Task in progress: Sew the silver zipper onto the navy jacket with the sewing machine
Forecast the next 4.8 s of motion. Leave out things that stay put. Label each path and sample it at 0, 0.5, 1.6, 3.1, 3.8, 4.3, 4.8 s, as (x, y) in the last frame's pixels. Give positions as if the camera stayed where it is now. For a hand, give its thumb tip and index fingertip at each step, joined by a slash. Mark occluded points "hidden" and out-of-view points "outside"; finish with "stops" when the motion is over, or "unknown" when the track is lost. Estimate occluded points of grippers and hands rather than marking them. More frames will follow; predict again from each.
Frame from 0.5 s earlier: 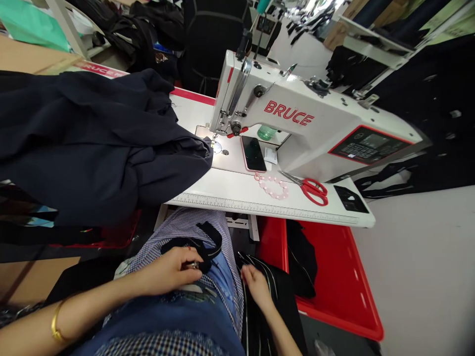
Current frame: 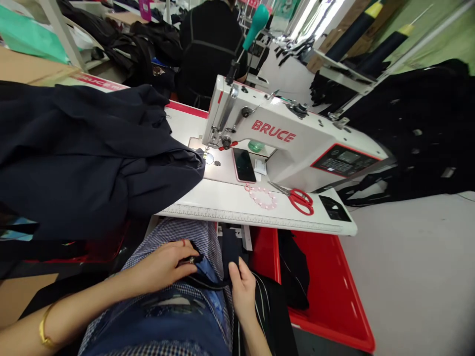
navy jacket: (93, 153) (93, 153) (92, 137) (139, 144) stops
silver zipper on dark tape: (215, 282) (202, 274) (181, 182) (202, 186) stops
left hand: (197, 265)/(204, 254) (203, 253)/(212, 237) (193, 134)/(189, 139) (195, 163)/(196, 166) (195, 163)/(194, 168) (194, 163)/(202, 162) (195, 163)/(202, 163)
right hand: (230, 261)/(221, 254) (220, 261)/(214, 241) (201, 168)/(195, 166) (213, 165)/(204, 166) (210, 163)/(204, 165) (209, 165)/(203, 167) (209, 167)/(204, 168)

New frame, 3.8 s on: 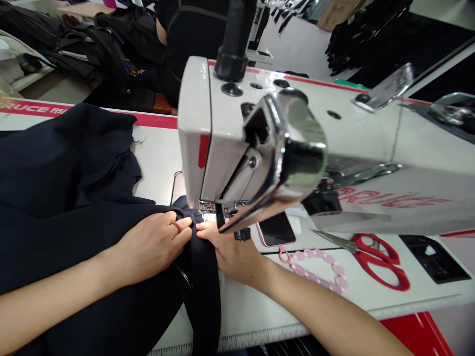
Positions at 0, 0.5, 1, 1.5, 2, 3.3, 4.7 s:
navy jacket: (82, 213) (85, 216) (83, 217) (84, 216) (84, 213) (81, 219) (41, 239)
left hand: (180, 236)/(181, 240) (179, 233)/(194, 224) (181, 233)/(195, 225) (186, 232)/(193, 227) (186, 225)/(193, 225) (190, 218)/(189, 222) (174, 246)/(176, 240)
right hand: (207, 241)/(197, 242) (205, 238)/(197, 243) (206, 240)/(199, 240) (207, 239)/(203, 245) (209, 237)/(205, 244) (210, 232)/(203, 234) (187, 297)/(194, 289)

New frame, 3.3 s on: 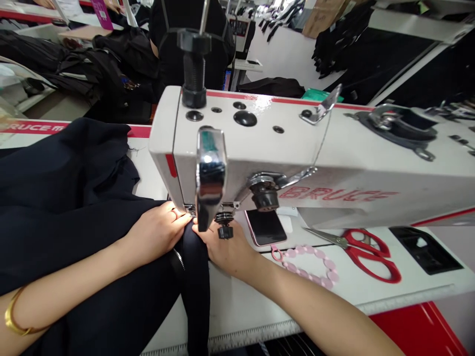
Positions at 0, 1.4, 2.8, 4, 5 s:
navy jacket: (82, 227) (46, 247) (76, 235) (68, 231) (66, 240)
left hand: (184, 222)/(184, 227) (170, 250)/(172, 244) unknown
right hand: (203, 234)/(198, 237) (181, 296)/(188, 289) (199, 256)/(191, 259) (199, 249)/(192, 252) (196, 236)/(198, 246)

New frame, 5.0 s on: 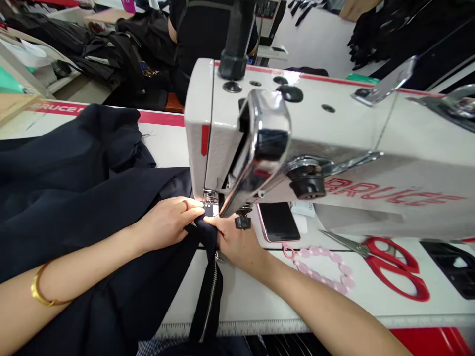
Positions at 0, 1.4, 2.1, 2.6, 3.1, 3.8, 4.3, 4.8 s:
navy jacket: (89, 213) (66, 226) (35, 246) (50, 237) (55, 230) (59, 230) (71, 221) (66, 226)
silver zipper on dark tape: (212, 272) (193, 264) (204, 312) (191, 302) (178, 281) (166, 280) (177, 286) (179, 287)
left hand: (185, 219)/(204, 213) (165, 230)/(191, 223) (192, 294)/(195, 287) (186, 229)/(177, 242) (182, 247)/(170, 261) (170, 247)/(162, 262) (189, 218)/(190, 218) (186, 235)/(181, 241)
right hand: (207, 224)/(209, 235) (194, 315)/(182, 302) (206, 308)/(205, 314) (200, 308)/(189, 317) (205, 266)/(190, 257) (176, 280)/(194, 236) (168, 309)/(165, 280) (204, 231)/(190, 228)

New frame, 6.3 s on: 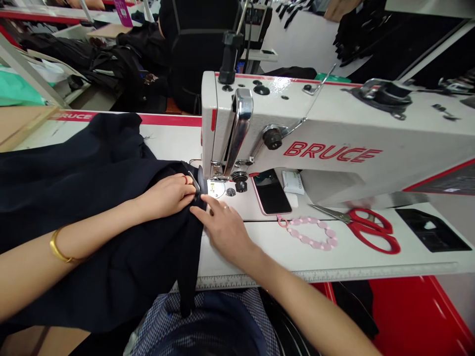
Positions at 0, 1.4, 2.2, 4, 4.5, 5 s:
navy jacket: (96, 203) (93, 199) (109, 220) (146, 204) (147, 207) (94, 243)
silver zipper on dark tape: (189, 252) (188, 245) (191, 244) (212, 232) (211, 236) (211, 243)
left hand: (193, 195)/(186, 202) (192, 185)/(202, 183) (198, 185)/(194, 193) unknown
right hand: (206, 219)/(192, 211) (185, 214)/(189, 221) (206, 205)/(206, 211) (222, 205)/(211, 202) (222, 204)/(210, 201) (208, 205)/(212, 187)

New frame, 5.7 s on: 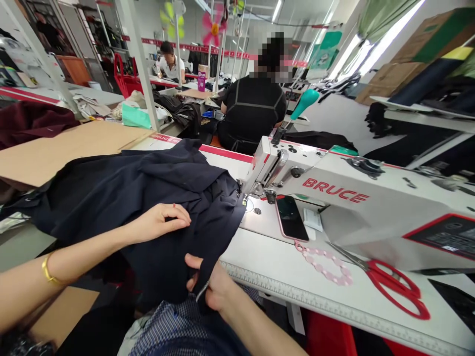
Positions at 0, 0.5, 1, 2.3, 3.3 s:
navy jacket: (141, 203) (154, 218) (177, 190) (195, 188) (174, 208)
silver zipper on dark tape: (214, 255) (227, 272) (247, 262) (241, 235) (228, 250)
right hand: (184, 257)/(188, 260) (184, 288)/(187, 293) (215, 285)/(214, 292) (247, 229)/(239, 226) (245, 229)/(228, 224)

